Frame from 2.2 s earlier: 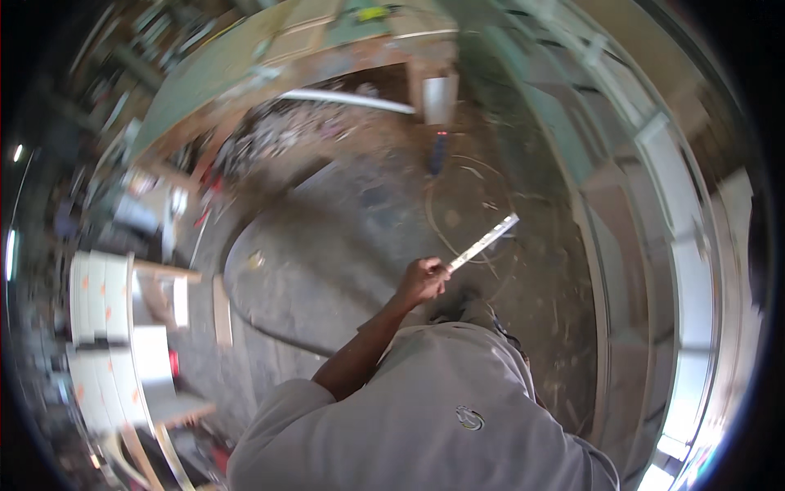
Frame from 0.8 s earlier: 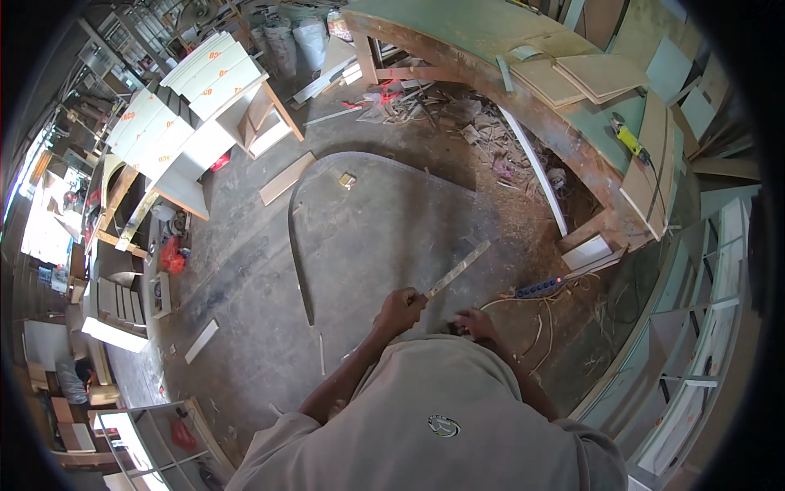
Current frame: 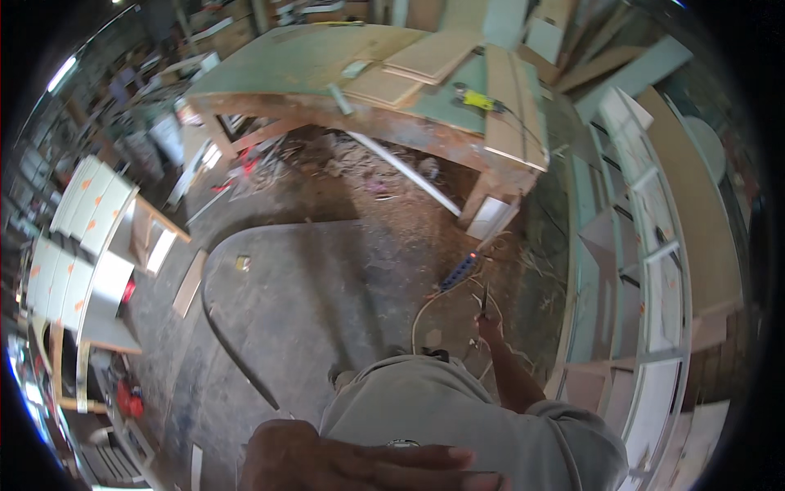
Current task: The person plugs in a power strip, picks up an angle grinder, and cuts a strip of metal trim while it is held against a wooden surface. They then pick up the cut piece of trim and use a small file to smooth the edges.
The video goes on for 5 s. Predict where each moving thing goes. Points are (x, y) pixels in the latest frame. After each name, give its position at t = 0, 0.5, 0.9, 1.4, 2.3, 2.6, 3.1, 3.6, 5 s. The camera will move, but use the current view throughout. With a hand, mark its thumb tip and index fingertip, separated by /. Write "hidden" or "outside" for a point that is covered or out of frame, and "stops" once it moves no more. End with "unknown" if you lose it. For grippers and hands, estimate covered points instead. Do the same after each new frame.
flat metal file: (485, 306) (497, 370) (485, 336) (480, 340) (472, 345) (472, 356) (477, 353) (472, 339) (485, 344)
left hand: outside outside outside (323, 311)/(334, 308) (340, 366)/(336, 367) (341, 359)/(336, 360) (340, 380)/(335, 381) (340, 390)/(334, 392) (343, 391)/(340, 391)
right hand: (476, 316)/(480, 317) (480, 392)/(480, 393) (472, 348)/(470, 354) (470, 361)/(473, 361) (464, 360)/(468, 360) (462, 368)/(466, 371) (468, 365)/(474, 366) (463, 354)/(468, 352) (474, 361)/(480, 358)

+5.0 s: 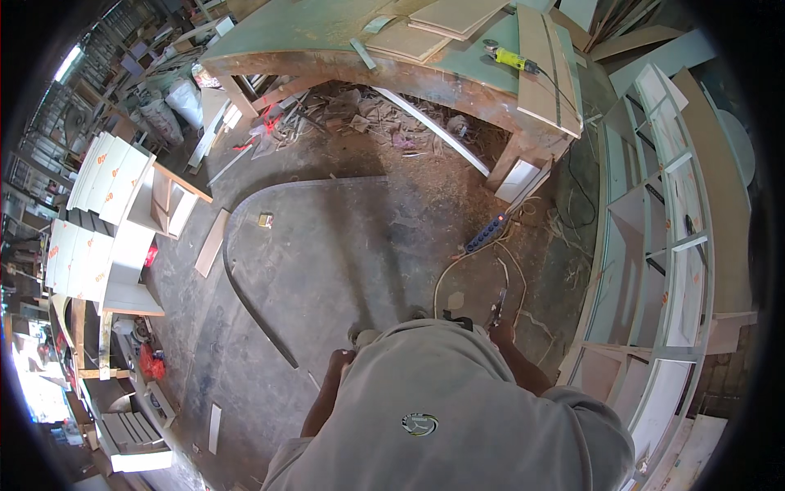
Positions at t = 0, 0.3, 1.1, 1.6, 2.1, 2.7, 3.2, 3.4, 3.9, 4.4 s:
flat metal file: (499, 311) (499, 317) (497, 310) (498, 314) (500, 313) (498, 313) (487, 381) (472, 415) (498, 415) (575, 347)
left hand: (355, 357)/(352, 356) (355, 356)/(352, 353) (354, 363)/(349, 358) (356, 364)/(354, 361) (355, 356)/(353, 356) (342, 354)/(339, 355) (331, 322)/(329, 318) (342, 309)/(336, 311) (397, 296)/(387, 300) (477, 279)/(476, 279)
right hand: (488, 328)/(494, 325) (492, 325)/(496, 324) (490, 321)/(494, 318) (492, 319)/(496, 318) (490, 318)/(494, 316) (482, 322)/(489, 321) (479, 379)/(480, 383) (459, 408)/(461, 415) (488, 410)/(487, 415) (577, 344)/(576, 348)

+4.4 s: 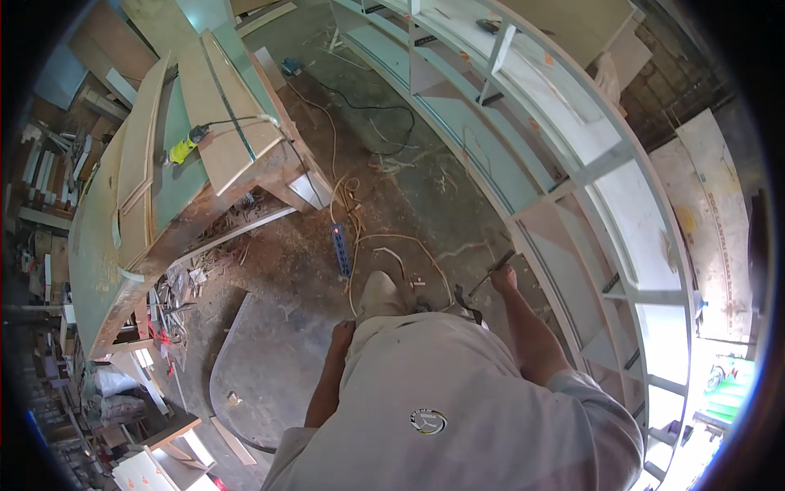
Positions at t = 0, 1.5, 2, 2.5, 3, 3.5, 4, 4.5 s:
flat metal file: (493, 271) (410, 57) (345, 8) outside outside outside (204, 9) (167, 32)
left hand: (353, 326)/(354, 324) (338, 135)/(337, 145) (310, 88)/(309, 96) outside outside outside (205, 9)/(210, 12) (173, 30)/(179, 30)
right hand: (490, 269)/(496, 269) (408, 56)/(410, 59) (343, 8)/(344, 10) outside outside outside (202, 6)/(203, 11) (167, 29)/(167, 34)

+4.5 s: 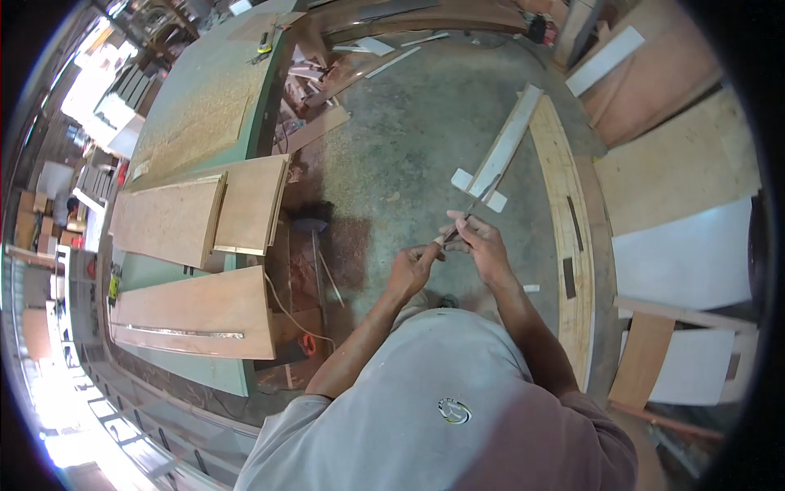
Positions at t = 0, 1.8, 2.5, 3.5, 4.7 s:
flat metal file: (466, 214) (397, 8) outside (368, 0) (424, 87)
left hand: (438, 245)/(441, 263) (390, 13)/(393, 27) outside/(381, 2) (375, 1)/(384, 8) (441, 77)/(464, 79)
right hand: (461, 220)/(450, 214) (397, 2)/(393, 10) outside outside (389, 66)/(387, 72)

